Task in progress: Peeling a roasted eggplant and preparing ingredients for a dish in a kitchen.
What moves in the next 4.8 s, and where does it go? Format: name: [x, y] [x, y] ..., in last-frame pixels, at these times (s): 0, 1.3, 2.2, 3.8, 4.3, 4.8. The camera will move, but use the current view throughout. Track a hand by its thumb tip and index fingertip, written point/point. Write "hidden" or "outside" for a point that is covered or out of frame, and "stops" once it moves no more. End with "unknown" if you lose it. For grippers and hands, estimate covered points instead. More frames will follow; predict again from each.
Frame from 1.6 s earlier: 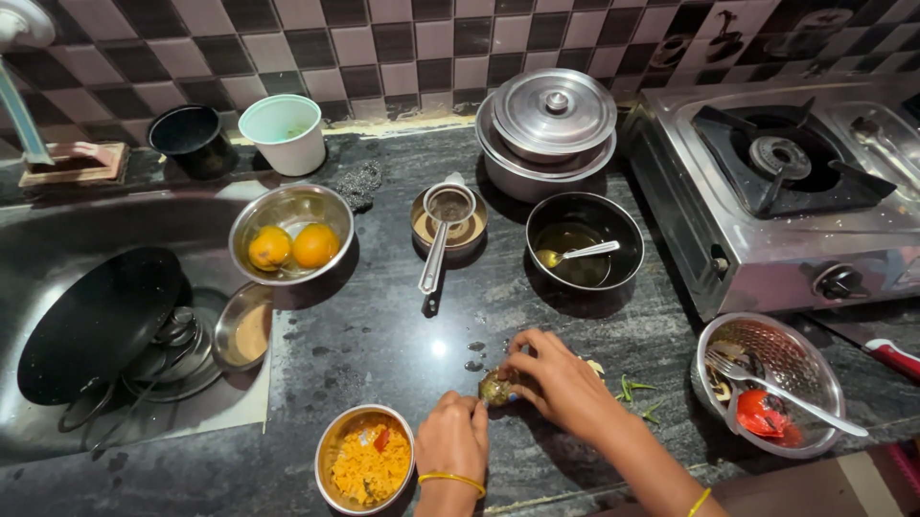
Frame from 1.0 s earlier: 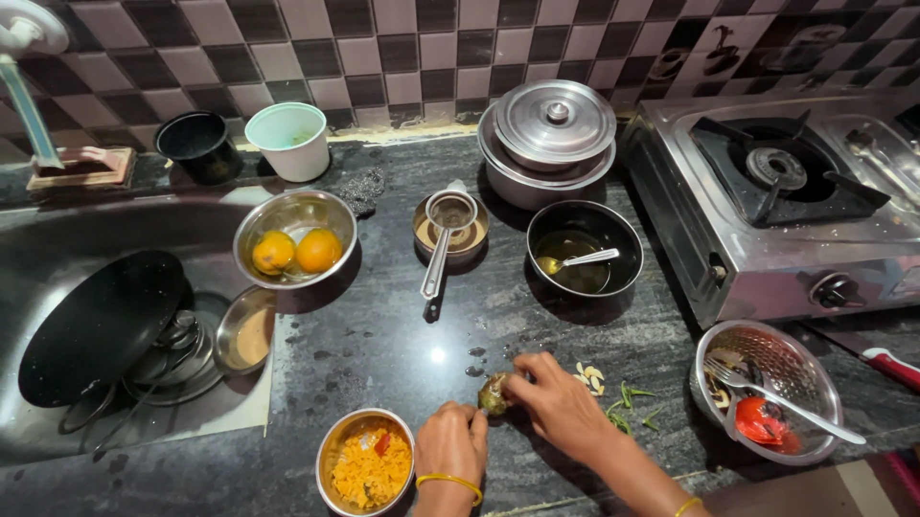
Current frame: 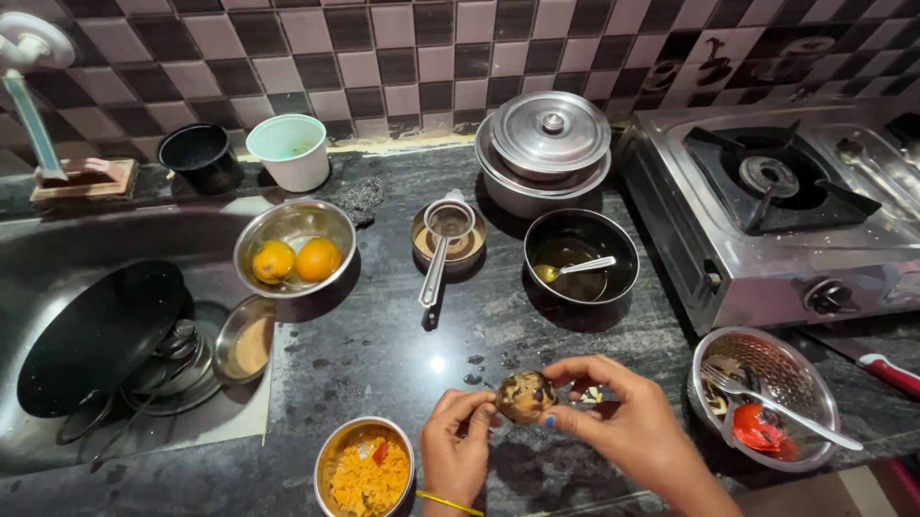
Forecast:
small roasted eggplant: [525, 396] [511, 368] [504, 387] [499, 381] stops
left hand: [489, 404]/[494, 397] [486, 401]/[483, 389] [502, 418]/[498, 418] unknown
right hand: [552, 412]/[549, 374] [533, 410]/[547, 391] [522, 435]/[509, 408] [496, 438]/[502, 406] [495, 438]/[502, 410] [503, 429]/[506, 401]

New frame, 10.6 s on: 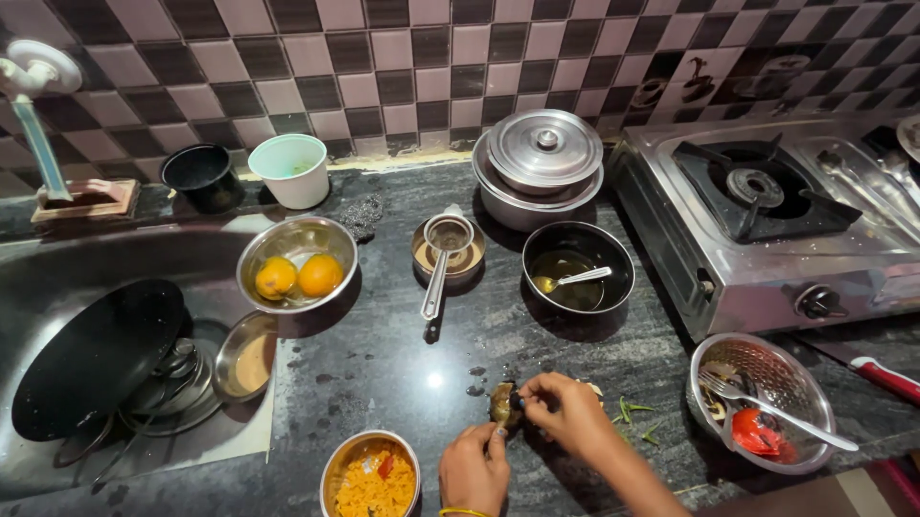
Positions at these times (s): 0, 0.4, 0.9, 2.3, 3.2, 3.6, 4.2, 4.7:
left hand: [497, 431]/[496, 425] [489, 423]/[495, 428] [487, 424]/[502, 436] [485, 423]/[495, 439] [482, 421]/[495, 441] [479, 419]/[497, 435] [478, 425]/[494, 438] [480, 430]/[495, 444]
right hand: [527, 404]/[525, 396] [540, 410]/[536, 398] [538, 389]/[525, 371] [543, 391]/[544, 378] [519, 388]/[520, 375] [543, 383]/[544, 378] [518, 389]/[511, 374] [508, 392]/[506, 385]

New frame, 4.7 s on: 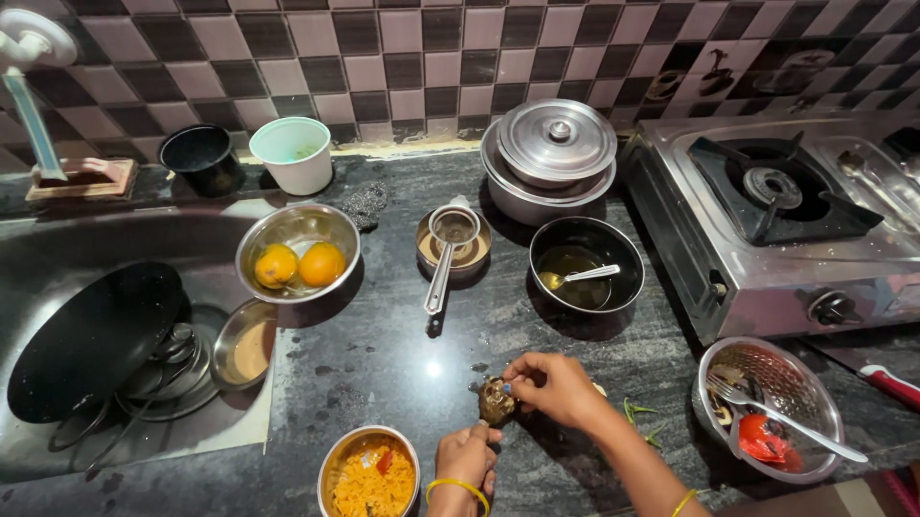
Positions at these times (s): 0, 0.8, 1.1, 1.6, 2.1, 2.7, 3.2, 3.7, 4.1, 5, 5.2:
small roasted eggplant: [496, 399] [496, 395] [498, 398] [494, 394] [499, 395] [494, 390] [493, 384] [501, 381] [507, 382] [509, 389] [506, 378]
right hand: [512, 387]/[509, 379] [522, 392]/[526, 378] [517, 387]/[520, 377] [503, 401]/[512, 391] [522, 392]/[526, 375] [505, 408]/[511, 398] [540, 391]/[539, 385] [536, 378]/[527, 353] [536, 379]/[539, 350] [529, 400]/[535, 363] [532, 387]/[543, 356]

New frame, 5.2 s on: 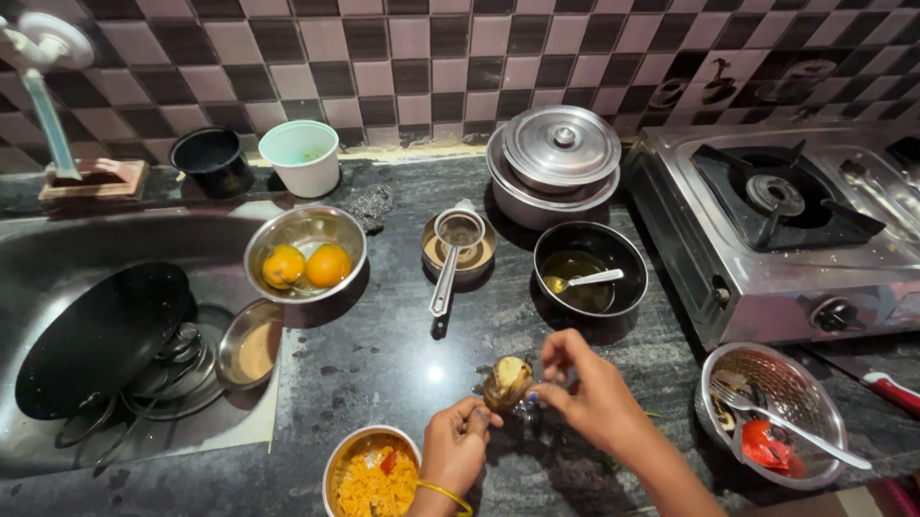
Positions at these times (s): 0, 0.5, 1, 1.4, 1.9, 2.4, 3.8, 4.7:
left hand: [485, 409]/[497, 426] [488, 411]/[499, 429] [490, 416]/[502, 433] [481, 410]/[494, 428] [487, 409]/[498, 424] [478, 406]/[493, 418] [492, 401]/[510, 410] [500, 407]/[512, 429]
right hand: [533, 390]/[545, 360] [549, 383]/[543, 369] [544, 381]/[546, 379] [548, 386]/[550, 376] [536, 379]/[540, 357] [538, 407]/[535, 394] [541, 419]/[548, 404] [539, 367]/[535, 351]

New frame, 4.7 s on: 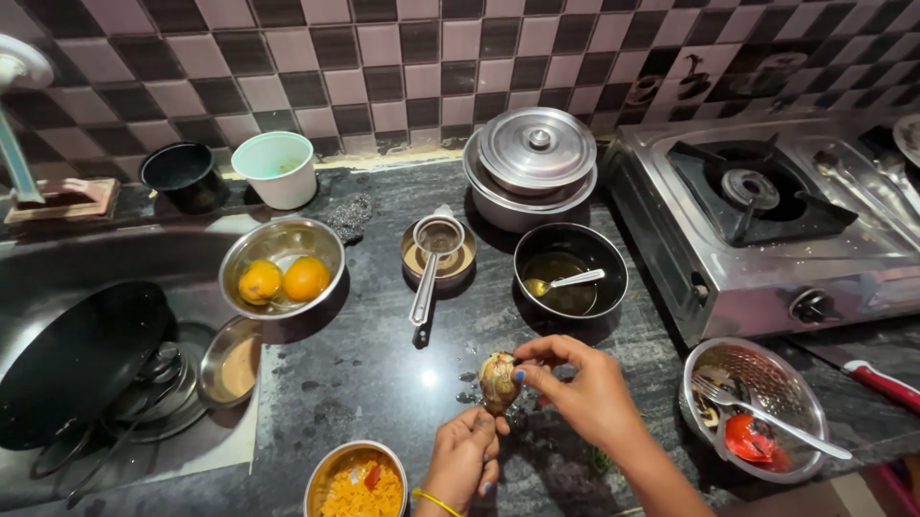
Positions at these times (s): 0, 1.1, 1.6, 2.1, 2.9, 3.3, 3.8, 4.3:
left hand: [489, 411]/[501, 433] [485, 425]/[493, 438] [492, 422]/[499, 444] [482, 412]/[495, 426] [496, 422]/[504, 445] [484, 412]/[494, 428] [483, 414]/[485, 420] [491, 412]/[496, 426]
right hand: [523, 371]/[519, 354] [521, 386]/[524, 373] [521, 380]/[516, 383] [531, 385]/[527, 381] [518, 390]/[530, 363] [510, 401]/[519, 388] [520, 396]/[516, 366] [519, 394]/[523, 384]

